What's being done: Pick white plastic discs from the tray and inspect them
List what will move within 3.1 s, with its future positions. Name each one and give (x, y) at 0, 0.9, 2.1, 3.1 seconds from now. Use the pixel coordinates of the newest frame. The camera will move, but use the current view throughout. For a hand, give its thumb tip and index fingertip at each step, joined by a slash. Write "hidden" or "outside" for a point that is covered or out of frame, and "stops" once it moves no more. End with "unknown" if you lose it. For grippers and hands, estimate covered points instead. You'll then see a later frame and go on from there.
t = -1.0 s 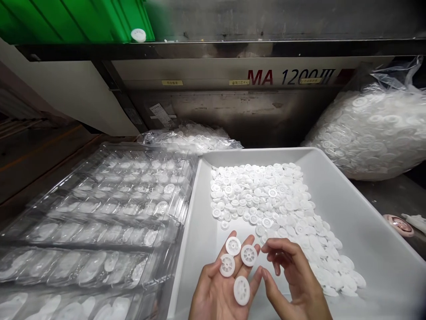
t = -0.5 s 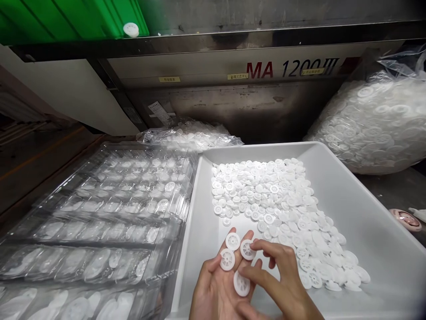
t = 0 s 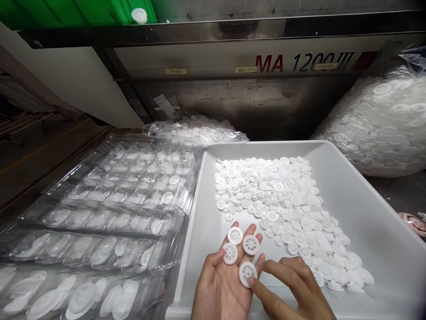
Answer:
left hand: (224, 249)/(237, 230) (221, 246)/(235, 229) (215, 247)/(232, 231) (216, 246)/(237, 230)
right hand: (272, 295)/(251, 282) (306, 249)/(298, 231) (290, 245)/(274, 225) (288, 242)/(270, 225)

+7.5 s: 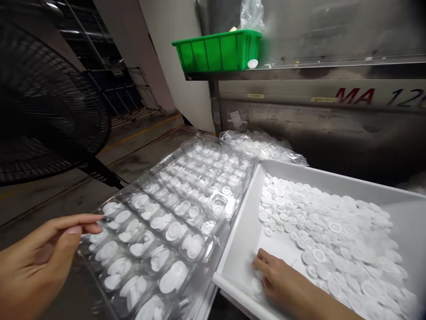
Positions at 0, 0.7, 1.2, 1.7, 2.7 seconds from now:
bunch of four white plastic discs: (258, 280) (277, 270) (270, 260) (280, 261) (301, 270)
right hand: (265, 282)/(256, 278) (276, 263)/(268, 265) (282, 283)/(265, 250) (324, 262)/(313, 244) (330, 268)/(312, 256)

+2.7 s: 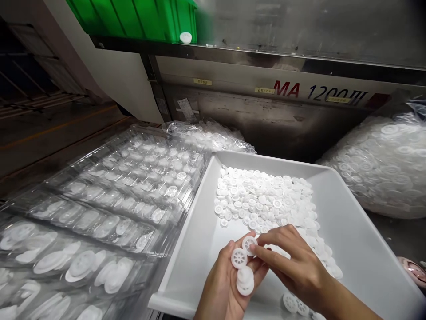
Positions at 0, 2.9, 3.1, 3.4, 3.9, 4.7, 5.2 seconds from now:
bunch of four white plastic discs: (244, 264) (248, 252) (250, 255) (251, 254) (249, 249) stops
left hand: (234, 238)/(250, 235) (233, 230)/(256, 225) (232, 230)/(253, 226) (229, 233)/(248, 231) (228, 234)/(249, 224) (234, 230)/(253, 224) (231, 232)/(249, 228)

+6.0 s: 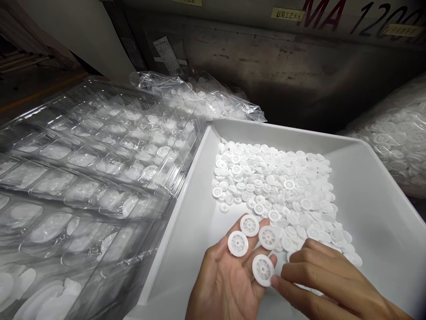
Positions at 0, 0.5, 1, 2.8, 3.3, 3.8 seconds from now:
bunch of four white plastic discs: (254, 244) (256, 246) (258, 248) outside outside outside

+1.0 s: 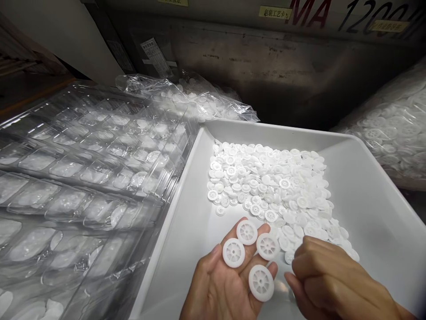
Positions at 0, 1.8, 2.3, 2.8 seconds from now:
bunch of four white plastic discs: (252, 253) outside outside outside

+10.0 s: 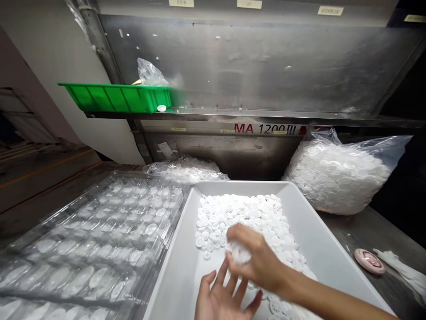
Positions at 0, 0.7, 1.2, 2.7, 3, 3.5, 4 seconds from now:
handful of white plastic discs: (240, 252) (220, 281) (224, 286) (226, 277) (224, 276) (222, 280) (219, 279)
right hand: (227, 251)/(225, 239) (226, 287)/(215, 246) (228, 259)/(220, 248) (236, 266)/(233, 248) (237, 250)/(237, 239) (239, 238)/(238, 242) (250, 276)/(249, 268)

